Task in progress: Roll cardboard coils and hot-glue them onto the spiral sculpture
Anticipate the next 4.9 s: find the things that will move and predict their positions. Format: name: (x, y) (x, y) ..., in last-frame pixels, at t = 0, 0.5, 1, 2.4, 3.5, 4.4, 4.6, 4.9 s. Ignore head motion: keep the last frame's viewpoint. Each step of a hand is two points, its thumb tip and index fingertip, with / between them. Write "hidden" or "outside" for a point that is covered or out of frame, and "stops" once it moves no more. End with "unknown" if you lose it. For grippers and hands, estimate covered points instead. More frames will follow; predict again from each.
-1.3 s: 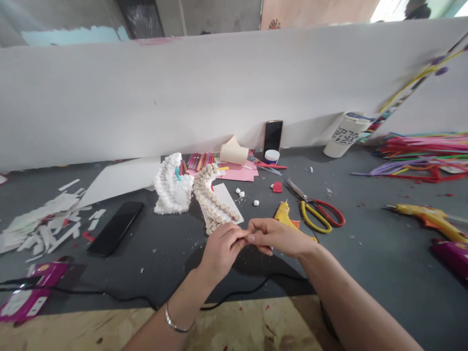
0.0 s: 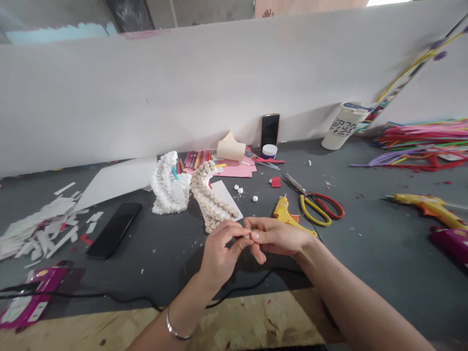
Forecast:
small beige cardboard coil: (250, 235) (249, 233) (247, 230) (242, 221) (238, 220) (241, 220) (237, 220) (235, 222)
left hand: (251, 238)/(251, 237) (251, 236)/(249, 233) (246, 233)/(251, 228) (242, 224)/(241, 227) (241, 223)/(236, 216) (239, 227)/(241, 225) stops
right hand: (252, 235)/(253, 239) (251, 233)/(247, 238) (245, 231)/(250, 232) (245, 221)/(245, 232) (242, 224)/(245, 227) (242, 222)/(242, 226) (268, 213)/(268, 208) (290, 228)/(289, 210)

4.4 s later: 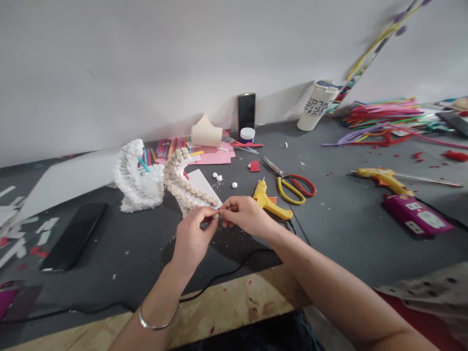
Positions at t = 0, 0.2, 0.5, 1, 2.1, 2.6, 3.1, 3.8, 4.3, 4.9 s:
yellow hot glue gun: (265, 200) (265, 200) (262, 202) hidden (254, 226) (254, 226) (256, 224) (259, 224) (265, 214) (265, 199)
right hand: (219, 213)/(219, 217) (245, 200)/(245, 195) (268, 212)/(266, 195) unknown

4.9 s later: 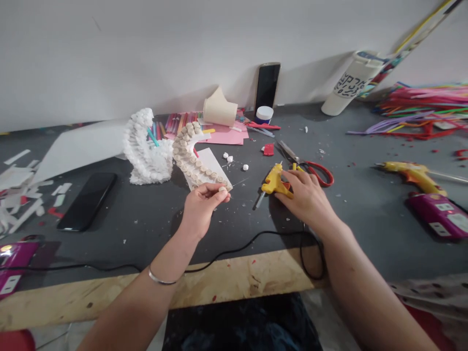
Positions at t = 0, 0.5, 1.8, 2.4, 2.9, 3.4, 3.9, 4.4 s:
small beige cardboard coil: (222, 190) (228, 191) (234, 197) (237, 201) (237, 199) (224, 213) (219, 224) hidden
left hand: (229, 191)/(225, 188) (233, 194)/(229, 191) (242, 202)/(231, 199) (239, 203)/(236, 204) (238, 202)/(238, 203) (222, 215)/(222, 217) (214, 229)/(219, 229) (213, 232)/(221, 229)
right hand: (277, 190)/(279, 173) (250, 199)/(236, 194) (252, 202)/(237, 200) (252, 202)/(238, 202) (251, 201)/(240, 200) (251, 202)/(241, 202) (257, 198)/(245, 197) (258, 197)/(246, 197)

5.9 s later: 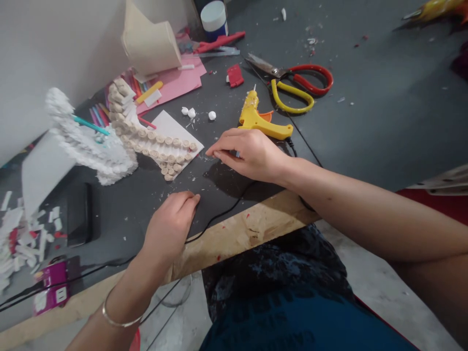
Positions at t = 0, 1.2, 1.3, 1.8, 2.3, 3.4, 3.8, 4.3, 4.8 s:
small beige cardboard coil: hidden (159, 170) (155, 169) (169, 184) (159, 181) (165, 179) stops
yellow hot glue gun: (257, 118) (257, 118) (246, 123) (245, 125) (212, 169) (222, 181) (212, 188) stops
left hand: (194, 208)/(201, 200) (155, 170)/(163, 167) (151, 168)/(160, 168) (163, 184)/(171, 178) (157, 186)/(164, 178) (170, 183)/(166, 178) (162, 180)/(170, 174) (157, 182)/(170, 174) (158, 183)/(170, 175)
right hand: (219, 151)/(208, 158) (247, 121)/(251, 97) (249, 129)/(256, 107) (252, 134)/(252, 124) (212, 180)/(218, 188) (216, 195)/(231, 197) (208, 204)/(227, 204) (209, 200)/(230, 205) (214, 197)/(231, 205)

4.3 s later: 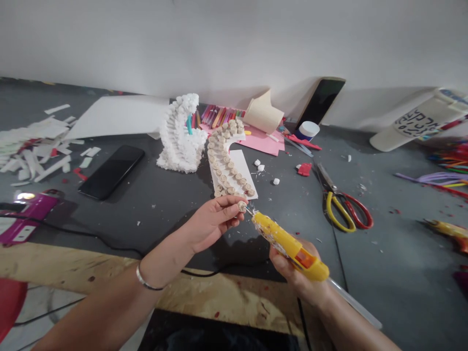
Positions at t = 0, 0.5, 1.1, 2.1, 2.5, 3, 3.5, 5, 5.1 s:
small beige cardboard coil: (242, 206) (242, 205) (242, 205) (240, 203) (238, 201) (203, 176) (210, 179) (213, 184) (211, 183)
yellow hot glue gun: (290, 246) (289, 246) (289, 248) (285, 247) (283, 247) (294, 211) (288, 222) hidden hidden
left hand: (243, 206)/(244, 203) (243, 208)/(244, 204) (242, 207)/(243, 204) (240, 208)/(238, 200) (239, 204)/(235, 198) (204, 177)/(201, 173) (210, 185)/(212, 183) (210, 186)/(211, 186) (209, 184)/(211, 186)
right hand: (270, 250)/(281, 267) (271, 249)/(283, 267) (273, 249)/(286, 267) (270, 247)/(281, 265) (267, 251)/(283, 267) (282, 220)/(299, 212) unknown

